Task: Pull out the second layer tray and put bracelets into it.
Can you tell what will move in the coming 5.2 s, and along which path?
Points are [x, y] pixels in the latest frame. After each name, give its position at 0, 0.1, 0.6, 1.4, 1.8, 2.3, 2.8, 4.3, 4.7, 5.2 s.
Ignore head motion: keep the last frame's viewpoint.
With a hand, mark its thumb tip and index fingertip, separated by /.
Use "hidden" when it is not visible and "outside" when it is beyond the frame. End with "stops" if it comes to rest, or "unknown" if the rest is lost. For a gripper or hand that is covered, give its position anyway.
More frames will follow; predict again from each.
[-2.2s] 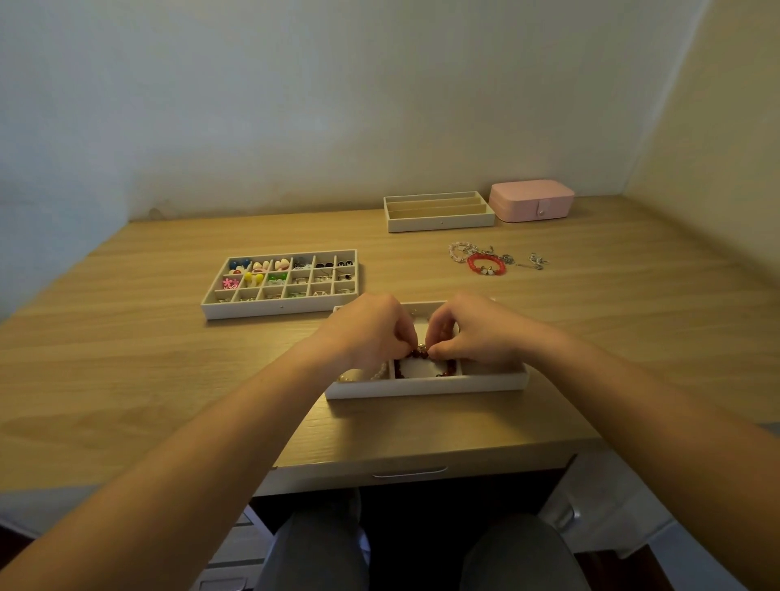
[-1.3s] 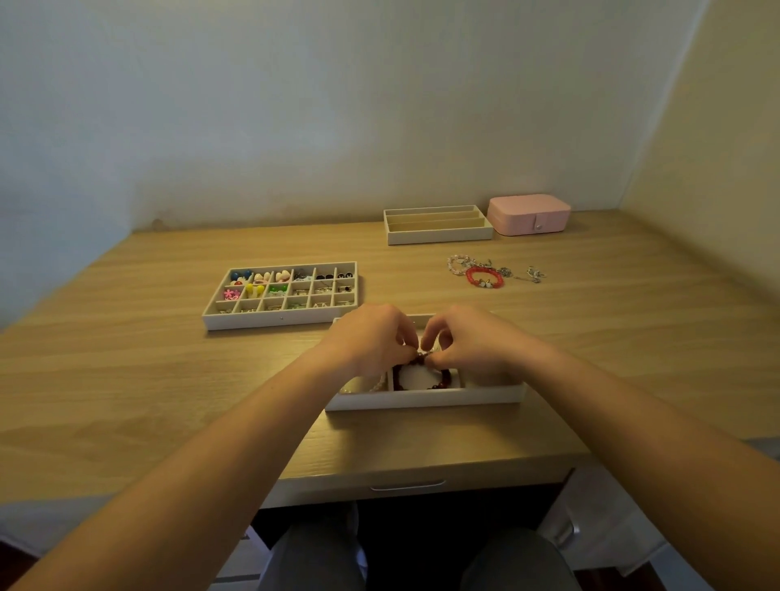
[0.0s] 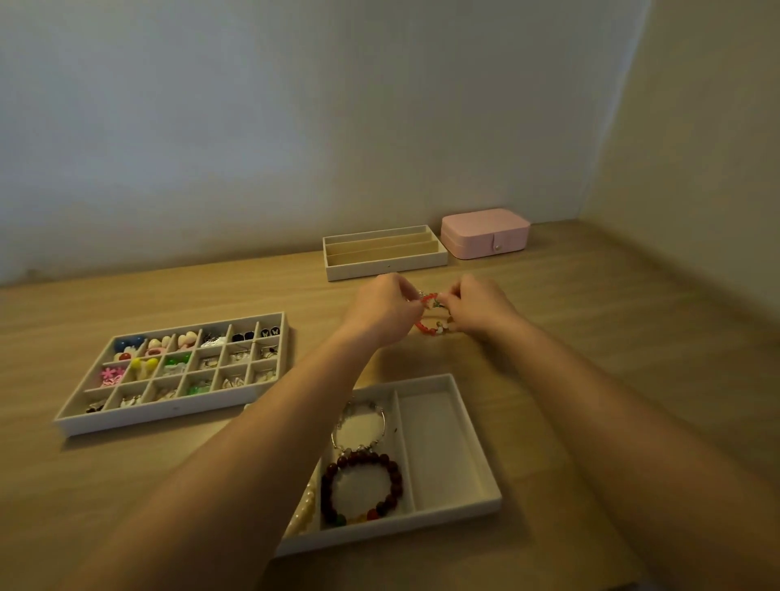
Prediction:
bright red charm bracelet: [433, 314] [432, 304] [418, 280] [412, 354] [431, 405] [435, 419] [435, 421] [430, 427] [433, 441] [435, 429]
left hand: [422, 300]/[417, 293] [423, 301]/[407, 281] [413, 297]/[420, 297] [402, 346]/[411, 341] [428, 406]/[433, 384] [421, 406]/[433, 398] [423, 406]/[420, 385] [409, 390]/[413, 384] [434, 441]/[431, 427] [426, 424]/[432, 424]
right hand: [438, 296]/[443, 305] [439, 278]/[439, 283] [437, 256]/[426, 264] [410, 331]/[410, 333] [434, 378]/[434, 374] [447, 389]/[448, 391] [441, 392]/[444, 390] [435, 393]/[433, 391] [440, 434]/[432, 424] [440, 423]/[436, 422]

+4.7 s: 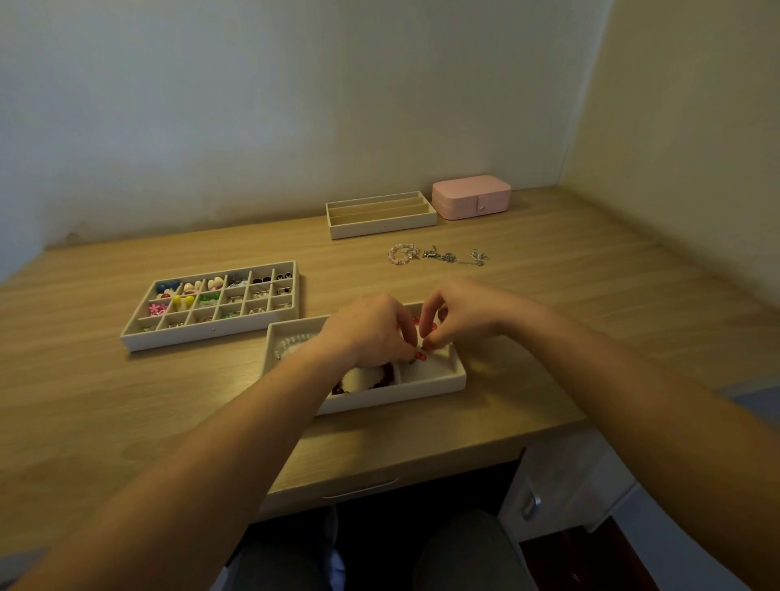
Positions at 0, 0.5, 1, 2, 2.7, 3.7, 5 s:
bright red charm bracelet: [418, 346] [419, 337] [416, 333] [403, 333] stops
pale pink bead bracelet: [402, 255] [402, 255] [402, 255] [395, 247] [397, 207] [378, 243] [413, 348]
left hand: [419, 347]/[417, 339] [413, 335]/[417, 335] [391, 326]/[392, 321] [387, 244]/[385, 240] [390, 221]/[390, 211] [369, 228]/[371, 226] [398, 335]/[399, 325]
right hand: [423, 343]/[418, 336] [424, 335]/[420, 333] [427, 315]/[427, 309] [391, 259]/[394, 256] [403, 184]/[392, 204] [380, 240]/[380, 225] [422, 329]/[418, 323]

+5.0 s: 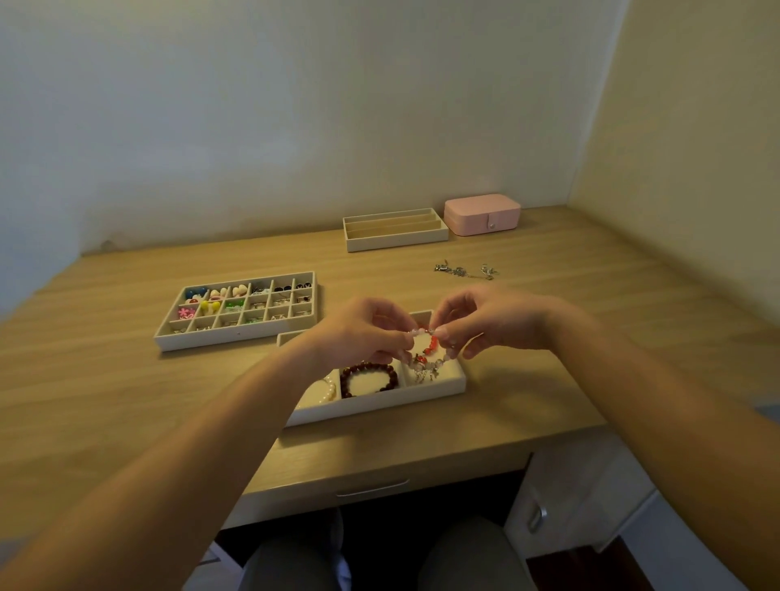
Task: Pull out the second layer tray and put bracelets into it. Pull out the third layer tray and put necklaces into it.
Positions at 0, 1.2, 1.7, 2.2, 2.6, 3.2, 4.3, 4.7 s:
pale pink bead bracelet: [425, 355] [429, 367] [432, 371] [428, 373] [430, 370] [390, 373] [390, 373] hidden
white grid tray of earrings: [241, 310] [241, 310] [241, 310] [241, 310] [241, 310] [241, 310] [326, 313] [325, 347]
left hand: [412, 342]/[412, 333] [407, 354]/[421, 362] [408, 358]/[425, 365] [405, 362]/[420, 372] [401, 356]/[416, 362] [258, 342]/[240, 339] [229, 318]/[226, 317] [229, 352]/[222, 350]
right hand: [434, 337]/[431, 332] [423, 342]/[423, 341] [429, 355]/[431, 354] [438, 372]/[436, 369] [427, 340]/[425, 343] [400, 318]/[412, 336] [397, 284]/[403, 297] [398, 315]/[398, 329]

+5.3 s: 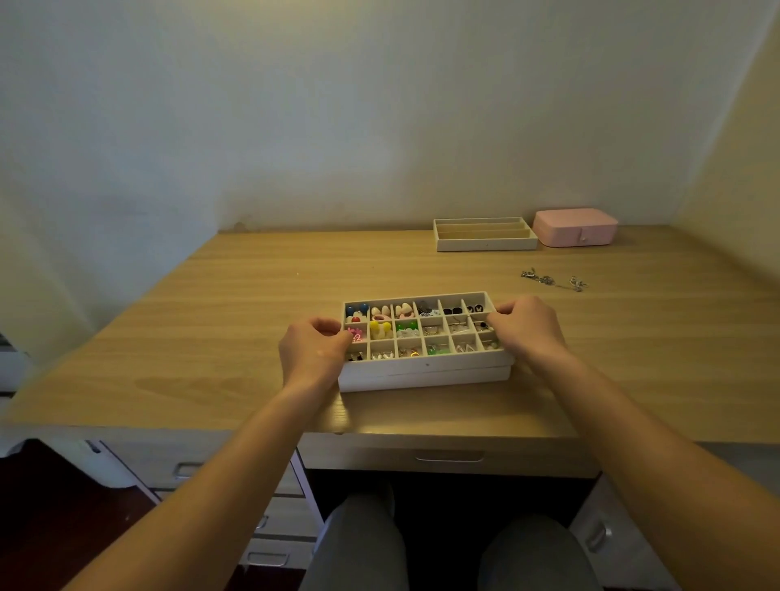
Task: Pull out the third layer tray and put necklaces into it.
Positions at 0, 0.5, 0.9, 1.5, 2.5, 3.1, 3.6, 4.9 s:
white three-compartment bracelet tray: [425, 378] [415, 357] [392, 302] [383, 267] stops
white grid tray of earrings: [422, 330] [412, 313] [389, 264] [381, 250] stops
white tray with long wooden dividers: [484, 234] [484, 234] [484, 234] [484, 234] [497, 218] [517, 286] [508, 329] [507, 330]
thin chain necklace with pendant: [529, 275] [529, 275] [529, 275] [529, 275] [529, 275] [529, 275] [529, 275] [511, 265]
left hand: [346, 328]/[339, 323] [341, 304]/[348, 309] [340, 259]/[332, 260] [410, 226]/[396, 205] [476, 225]/[482, 225] [499, 299]/[504, 299] [490, 352]/[490, 348] [476, 255]/[478, 251]
right hand: [495, 320]/[492, 338] [481, 298]/[488, 313] [442, 251]/[443, 265] [463, 232]/[469, 231] [531, 221]/[524, 226] [576, 264]/[580, 281] [555, 279]/[559, 288] [509, 243]/[505, 247]

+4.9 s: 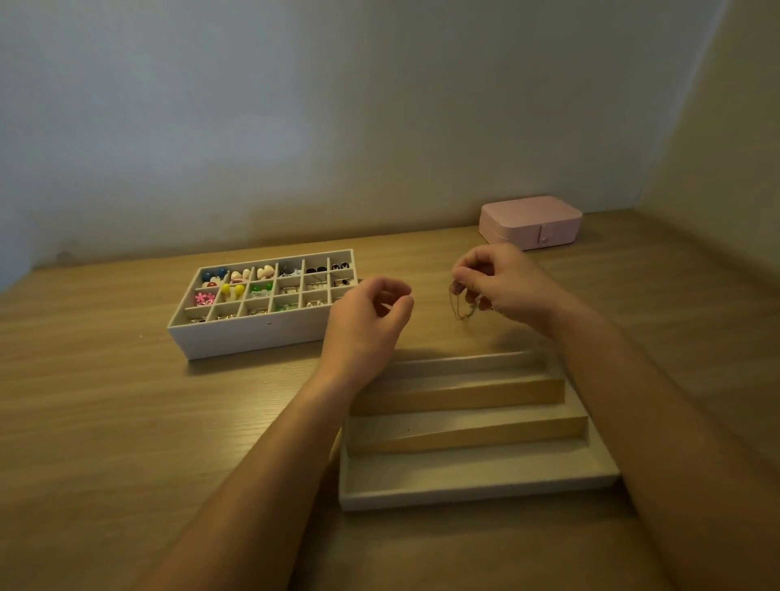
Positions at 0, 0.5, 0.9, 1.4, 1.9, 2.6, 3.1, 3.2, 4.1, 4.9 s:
thin chain necklace with pendant: [462, 302] [441, 323] [431, 324] [434, 298] [432, 290] [470, 278] [491, 270] [492, 271] [430, 256] [427, 296]
left hand: [409, 295]/[410, 288] [431, 308]/[429, 292] [411, 299]/[413, 281] [367, 310]/[382, 286] [357, 276]/[359, 277] [442, 202]/[465, 191] [471, 137]/[501, 156] [474, 125]/[502, 147] [328, 165]/[355, 160] [316, 268]/[325, 256]
right hand: [455, 270]/[450, 276] [438, 283]/[433, 279] [463, 288]/[457, 274] [502, 265]/[501, 254] [507, 269]/[504, 260] [488, 309]/[468, 301] [486, 223]/[478, 198] [473, 220]/[470, 202] [518, 311]/[503, 318] [538, 324]/[525, 315]

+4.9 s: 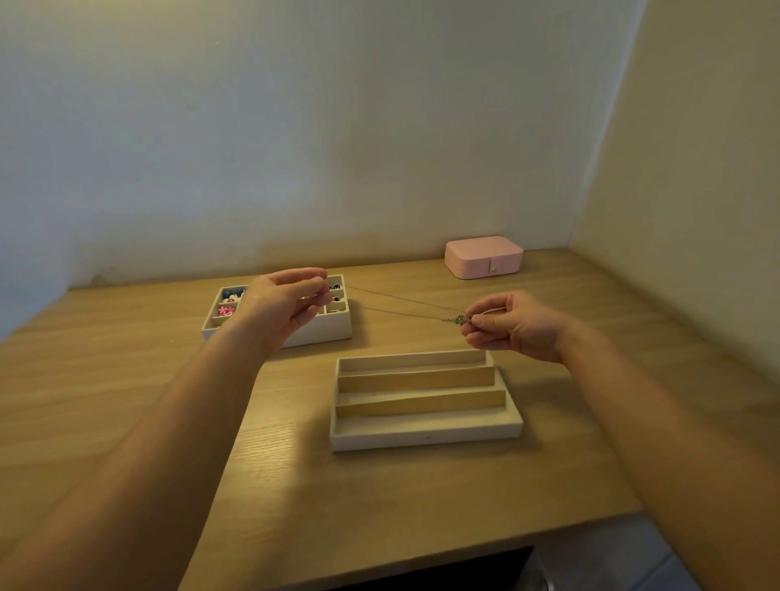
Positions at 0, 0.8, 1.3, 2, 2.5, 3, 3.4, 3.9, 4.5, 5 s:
thin chain necklace with pendant: [396, 303] [403, 323] [407, 339] [413, 368] stops
left hand: [320, 283]/[327, 276] [325, 309]/[333, 308] [335, 336]/[334, 330] [349, 344]/[363, 346] [352, 347]/[367, 349] [353, 358]/[361, 357] [355, 351]/[366, 350] [344, 359]/[364, 370] stops
right hand: [473, 324]/[465, 319] [479, 326]/[473, 318] [482, 344]/[477, 342] [477, 354]/[472, 354] [482, 347]/[471, 345] [479, 346]/[470, 348] [473, 344]/[468, 354] stops

